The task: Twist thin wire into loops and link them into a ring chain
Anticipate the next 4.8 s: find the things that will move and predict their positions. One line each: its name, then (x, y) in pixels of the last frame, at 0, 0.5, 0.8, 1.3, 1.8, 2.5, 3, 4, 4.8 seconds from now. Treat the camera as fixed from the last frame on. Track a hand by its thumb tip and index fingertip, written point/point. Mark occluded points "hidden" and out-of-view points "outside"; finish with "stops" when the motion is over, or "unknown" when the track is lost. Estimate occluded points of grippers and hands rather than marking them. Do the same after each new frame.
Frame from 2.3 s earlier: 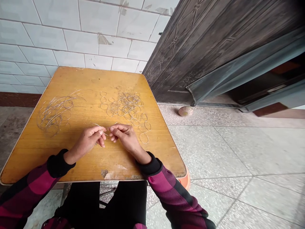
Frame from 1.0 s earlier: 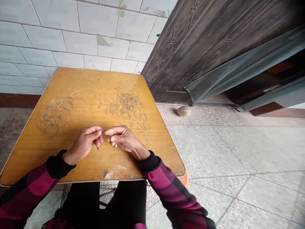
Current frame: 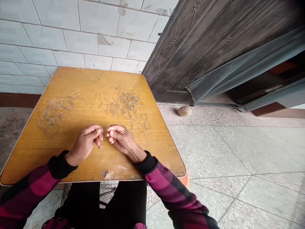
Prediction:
thin silver wire piece: (104, 132) (106, 130) (108, 126) (106, 133) (101, 128) (102, 128) (101, 127) (100, 124) (115, 125)
left hand: (103, 130)/(102, 133) (102, 128)/(104, 127) (106, 139)/(106, 128) (104, 132)/(104, 136) (99, 125)/(98, 131) (102, 128)/(101, 133) (101, 127)/(100, 130) (100, 124)/(100, 127) (100, 125)/(99, 123)
right hand: (110, 133)/(108, 130) (112, 126)/(110, 125) (117, 122)/(116, 122) (113, 126)/(113, 129) (105, 131)/(105, 132) (104, 131)/(104, 132) (103, 131)/(99, 135) (104, 131)/(104, 130) (116, 124)/(118, 122)

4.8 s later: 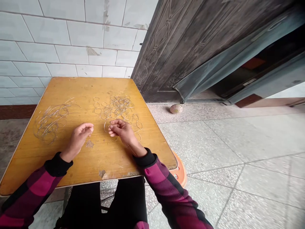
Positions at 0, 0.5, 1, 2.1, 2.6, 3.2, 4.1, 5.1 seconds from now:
thin silver wire piece: (107, 127) (106, 132) (104, 133) hidden hidden hidden hidden hidden
thin silver wire piece: hidden hidden hidden (97, 131) (103, 133) (100, 133) (101, 131) (103, 135)
left hand: (94, 129)/(93, 126) (85, 123)/(85, 121) unknown
right hand: (109, 126)/(111, 124) (107, 133)/(108, 130) (110, 131)/(108, 132) (107, 130)/(104, 126) (109, 128)/(106, 126) (104, 135)/(103, 131) (103, 132)/(104, 134) (103, 137)/(100, 135)

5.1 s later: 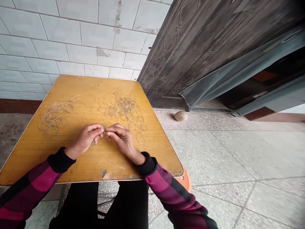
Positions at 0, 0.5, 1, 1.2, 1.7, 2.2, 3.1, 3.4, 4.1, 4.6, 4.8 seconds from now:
thin silver wire piece: (108, 132) (114, 137) (113, 139) (112, 138) (112, 138) (107, 139) (105, 141) (102, 134) (105, 131) stops
right hand: (108, 133)/(105, 131) (109, 134)/(106, 131) (109, 136)/(103, 131) (108, 137)/(102, 131) (108, 137)/(103, 130) (105, 142)/(99, 134) (103, 144)/(98, 141) (107, 145)/(104, 142) (110, 131)/(105, 122) (110, 133)/(106, 126) (110, 135)/(106, 128)

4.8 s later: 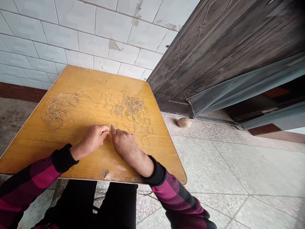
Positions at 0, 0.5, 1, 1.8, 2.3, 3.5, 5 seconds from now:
left hand: (107, 132)/(108, 137) (107, 133)/(111, 138) (104, 132)/(105, 138) (103, 128)/(102, 134) (105, 130)/(104, 137) (106, 122)/(107, 123) (110, 130)/(109, 133)
right hand: (115, 134)/(112, 126) (115, 136)/(113, 134) (113, 135)/(111, 137) (109, 129)/(107, 130) (110, 128)/(109, 132) (114, 126)/(112, 127) (115, 128)/(115, 130)

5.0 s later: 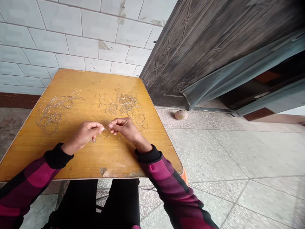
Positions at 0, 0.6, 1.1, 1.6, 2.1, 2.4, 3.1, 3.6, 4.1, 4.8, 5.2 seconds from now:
thin silver wire piece: (107, 126) (106, 129) (106, 129) (105, 130) (104, 133) (104, 134) (105, 135) (105, 134) (100, 126) (102, 123) (102, 122)
left hand: (104, 129)/(103, 132) (105, 127)/(101, 131) (105, 128)/(104, 132) (104, 129)/(103, 133) (104, 130)/(101, 135) (105, 132)/(102, 137) (106, 135)/(102, 139) (106, 132)/(103, 135) (100, 122)/(96, 124) (101, 123)/(101, 123) (101, 124)/(100, 122)
right hand: (108, 126)/(109, 128) (107, 126)/(110, 131) (107, 125)/(109, 130) (109, 126)/(107, 127) (110, 126)/(107, 130) (109, 127)/(107, 130) (107, 126)/(106, 130) (110, 124)/(106, 125) (103, 128)/(102, 125) (105, 125)/(105, 123) (106, 124)/(106, 123)

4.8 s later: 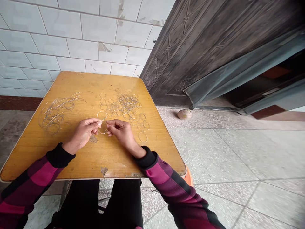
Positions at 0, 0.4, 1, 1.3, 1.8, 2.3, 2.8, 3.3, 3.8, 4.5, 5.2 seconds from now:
thin silver wire piece: (102, 123) (103, 122) (103, 123) (102, 123) (104, 124) (104, 124) (124, 113) (147, 133) (141, 133) (145, 129) hidden
left hand: (102, 124)/(101, 124) (102, 125)/(101, 123) (104, 126)/(103, 126) (104, 125)/(102, 128) (102, 125)/(102, 126) (99, 122)/(99, 122) (94, 119)/(93, 117) (97, 123)/(97, 120) (98, 124)/(97, 121) (97, 123)/(97, 121) (49, 112)/(47, 113)
right hand: (105, 126)/(105, 124) (106, 125)/(107, 124) (107, 125)/(106, 124) (106, 126)/(105, 125) (107, 126)/(107, 125) (107, 124)/(108, 123) (128, 114)/(128, 114) (152, 135)/(150, 135) (143, 134)/(143, 136) (113, 128)/(114, 131) (124, 117)/(123, 118)

